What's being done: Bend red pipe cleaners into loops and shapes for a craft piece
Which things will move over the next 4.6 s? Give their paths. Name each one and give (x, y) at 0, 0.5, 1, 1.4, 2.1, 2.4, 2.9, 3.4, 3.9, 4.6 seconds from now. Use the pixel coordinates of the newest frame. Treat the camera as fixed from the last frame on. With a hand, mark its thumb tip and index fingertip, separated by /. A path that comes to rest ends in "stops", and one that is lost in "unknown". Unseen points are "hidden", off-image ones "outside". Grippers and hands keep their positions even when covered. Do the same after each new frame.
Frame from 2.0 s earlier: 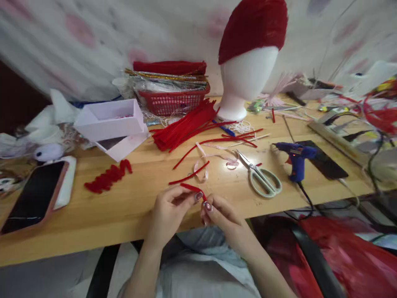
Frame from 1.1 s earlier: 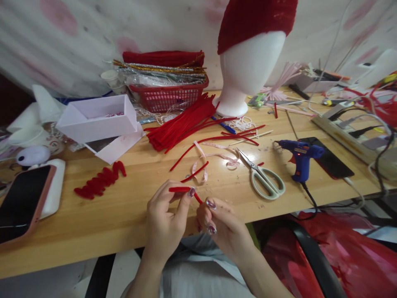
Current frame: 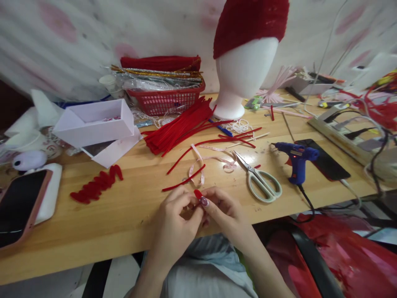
short red pipe cleaner: (199, 196) (198, 203) (192, 208) (189, 203) (192, 206) (192, 197) (193, 198) (192, 197) (192, 196) (178, 185)
left hand: (200, 203)/(201, 215) (194, 199)/(193, 203) (193, 205)/(186, 214) (190, 200)/(185, 208) (192, 197)/(188, 202) (195, 196)/(193, 201) (189, 189)/(188, 195) (186, 194)/(188, 195) (191, 200)/(192, 196) (175, 187)/(171, 178)
right hand: (203, 199)/(198, 198) (200, 204)/(199, 207) (196, 208)/(195, 211) (188, 212)/(190, 235) (192, 210)/(197, 238) (193, 209)/(199, 232) (190, 211)/(185, 217) (194, 205)/(188, 216) (195, 205)/(187, 213) (196, 206)/(195, 224)

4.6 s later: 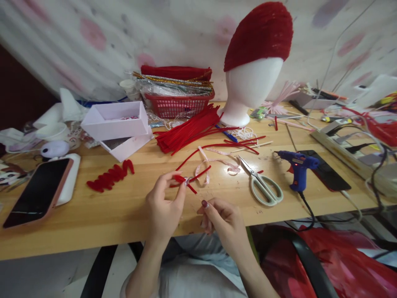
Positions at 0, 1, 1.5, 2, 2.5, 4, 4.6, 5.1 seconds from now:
short red pipe cleaner: (185, 182) (142, 185) stops
short red pipe cleaner: (197, 176) (197, 176) (197, 176) (184, 180) (203, 189) (223, 198) (196, 200) (193, 197)
pale pink ribbon: (208, 163) (208, 163) (208, 163) (208, 163) (203, 169) (211, 191) (203, 187) (203, 187)
left hand: (184, 182)/(180, 174) (141, 170)/(145, 172) unknown
right hand: (202, 200)/(200, 218) (229, 199)/(224, 207) (222, 166)/(211, 159) (188, 178)/(188, 182) (211, 183)/(208, 191) (218, 185)/(214, 197) (195, 198)/(191, 214) (193, 199)/(191, 217)

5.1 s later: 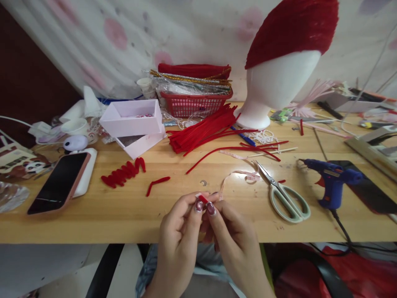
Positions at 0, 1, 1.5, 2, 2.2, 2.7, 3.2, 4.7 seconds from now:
short red pipe cleaner: (205, 204) (208, 202) (209, 204) (221, 204) (222, 203) (221, 207) (219, 208) (221, 202)
pale pink ribbon: (218, 195) (210, 197) (206, 205) (219, 209) (222, 211) (227, 206) (219, 206) (217, 204)
left hand: (201, 202)/(205, 198) (195, 179)/(194, 182) (198, 178)/(196, 182) (203, 172)/(203, 177) (205, 171)/(204, 176) (210, 168)/(211, 172) (208, 168)/(210, 172) (207, 170)/(211, 173)
right hand: (208, 207)/(204, 227) (213, 205)/(209, 219) (212, 203)/(209, 218) (219, 200)/(212, 208) (219, 202)/(221, 204) (219, 197)/(213, 193) (212, 200)/(211, 192) (217, 196)/(219, 197)

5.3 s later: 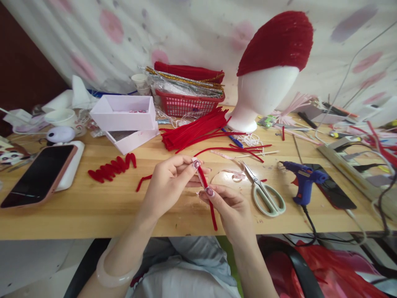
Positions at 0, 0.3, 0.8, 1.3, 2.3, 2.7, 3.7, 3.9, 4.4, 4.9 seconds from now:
short red pipe cleaner: (208, 194) (210, 195) (211, 196) (214, 194) (213, 189) (217, 189) (209, 198) (206, 192) (203, 191) (201, 197)
pale pink ribbon: (207, 187) (207, 189) (207, 188) (211, 185) (211, 180) (210, 179) stops
left hand: (201, 162)/(202, 167) (206, 162)/(204, 166) (204, 164)/(204, 167) (208, 165)/(204, 168) (207, 170)/(205, 169) (204, 176)/(205, 173) (210, 197)/(205, 207) (208, 193)/(208, 199) (202, 189)/(198, 191) (196, 186)/(194, 184)
right hand: (208, 190)/(206, 188) (209, 190)/(206, 189) (210, 189)/(207, 190) (212, 189)/(209, 190) (211, 186)/(208, 187) (214, 183)/(211, 184) (216, 193)/(210, 187) (213, 190)/(207, 185) (208, 198)/(200, 182) (203, 200)/(200, 187)

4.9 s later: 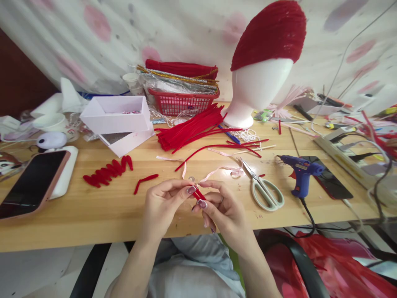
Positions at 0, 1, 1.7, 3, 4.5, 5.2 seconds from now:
short red pipe cleaner: (199, 196) (199, 202) (211, 208) (197, 216) (212, 209) (215, 212)
left hand: (194, 185)/(192, 184) (191, 200)/(203, 193) (195, 205)/(205, 204) (203, 219)/(204, 229) (201, 214)/(203, 214) (205, 213)/(207, 212)
right hand: (201, 199)/(198, 187) (203, 203)/(199, 217) (212, 205)/(208, 221) (209, 227)/(212, 227) (216, 212)/(229, 220) (217, 215)/(230, 224)

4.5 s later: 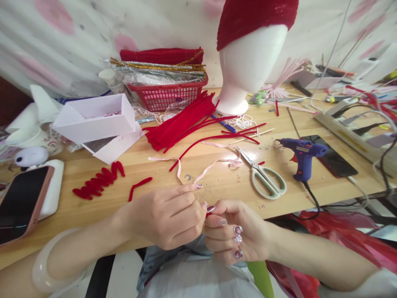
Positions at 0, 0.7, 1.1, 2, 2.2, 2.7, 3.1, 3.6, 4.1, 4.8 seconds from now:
short red pipe cleaner: (209, 210) (213, 213) (219, 222) (216, 220) (229, 221) (228, 219) (219, 214) (218, 220) (213, 191) (216, 196)
left hand: (197, 217)/(200, 217) (202, 215)/(204, 213) (213, 229)/(211, 220) (211, 218)/(211, 230) (214, 228)/(212, 230) (213, 225)/(209, 220) (208, 219)/(206, 222) (214, 223)/(213, 231) (210, 189)/(207, 194) (210, 188)/(204, 190)
right hand: (213, 214)/(227, 221) (214, 217)/(228, 225) (220, 222)/(228, 239) (224, 226)/(224, 231) (227, 218)/(227, 234) (225, 217)/(233, 226) (222, 216)/(233, 223) (222, 224)/(227, 234) (222, 197)/(222, 209) (213, 201)/(220, 217)

